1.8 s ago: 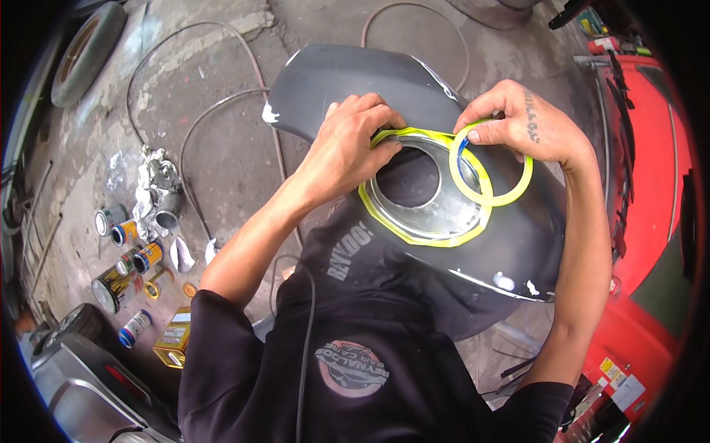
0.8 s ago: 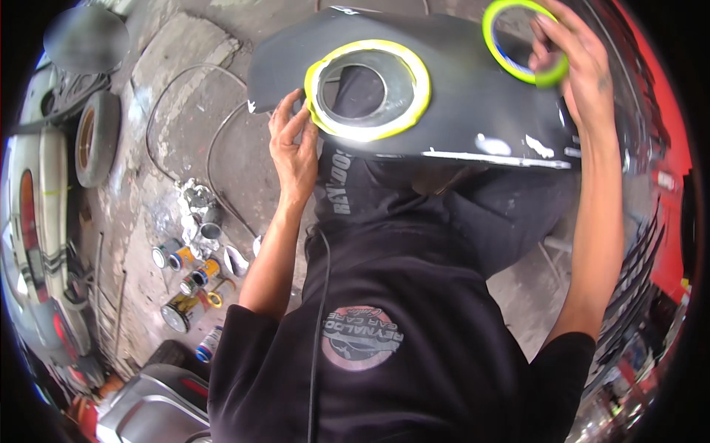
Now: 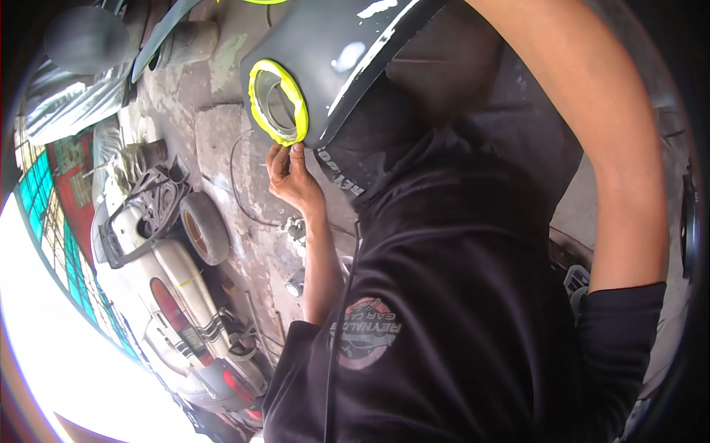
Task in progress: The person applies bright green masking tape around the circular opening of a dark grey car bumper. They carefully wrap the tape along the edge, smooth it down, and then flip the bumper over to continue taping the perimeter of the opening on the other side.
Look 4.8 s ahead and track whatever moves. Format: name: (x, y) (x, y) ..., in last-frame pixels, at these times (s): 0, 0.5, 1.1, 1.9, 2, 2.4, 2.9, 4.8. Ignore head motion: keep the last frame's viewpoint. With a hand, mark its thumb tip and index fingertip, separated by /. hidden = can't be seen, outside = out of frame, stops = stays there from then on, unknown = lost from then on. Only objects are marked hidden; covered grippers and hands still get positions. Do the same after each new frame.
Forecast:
bright green masking tape roll: (266, 1) outside outside stops
dark grey bumper panel with circular opening: (333, 55) (324, 43) (341, 44) (328, 41) (329, 39) (315, 42) (304, 44) (334, 44)
left hand: (297, 143)/(290, 141) (293, 138)/(289, 135) (293, 135)/(279, 120) (285, 103)/(266, 83) (286, 106)/(264, 85) (304, 95)/(264, 70) (328, 97)/(276, 55) (308, 138)/(282, 128)

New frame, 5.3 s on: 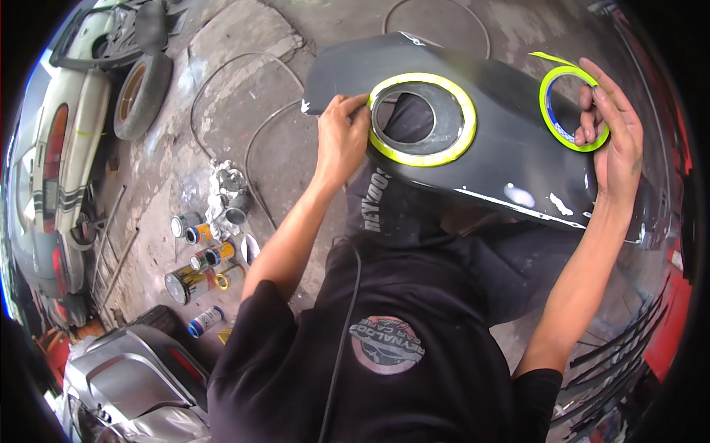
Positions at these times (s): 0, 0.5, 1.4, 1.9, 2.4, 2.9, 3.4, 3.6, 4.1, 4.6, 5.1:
bright green masking tape roll: (575, 109) (574, 110) (576, 111) (575, 111) (572, 109) (536, 132) (441, 194) (429, 203) (417, 185) (391, 199) (380, 189)
left hand: (362, 110)/(361, 96) (375, 89)/(385, 77) (418, 86)/(423, 73) (360, 107)/(360, 84) (375, 107)/(360, 106) (382, 148)/(356, 108) (354, 147)/(378, 148) (367, 154)/(376, 151) (365, 131)/(363, 134) (370, 111)/(368, 106) (362, 108)/(367, 105)
right hand: (598, 89)/(579, 62) (596, 92)/(578, 63) (598, 92)/(579, 63) (602, 98)/(582, 67) (605, 103)/(593, 77) (571, 140)/(552, 89) (434, 210)/(424, 169) (420, 214)/(410, 175) (409, 193)/(404, 161) (383, 212)/(386, 174) (372, 202)/(375, 168)

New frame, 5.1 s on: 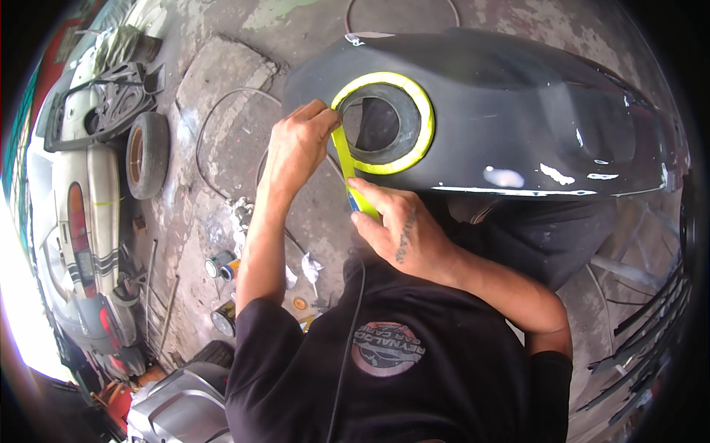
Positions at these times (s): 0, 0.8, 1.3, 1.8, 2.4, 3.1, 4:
left hand: (331, 126)/(335, 121) (336, 126)/(335, 121) (340, 122)/(334, 101) (346, 122)/(336, 110) (346, 128)/(340, 108) (346, 131)/(341, 110) (346, 143)/(338, 109)

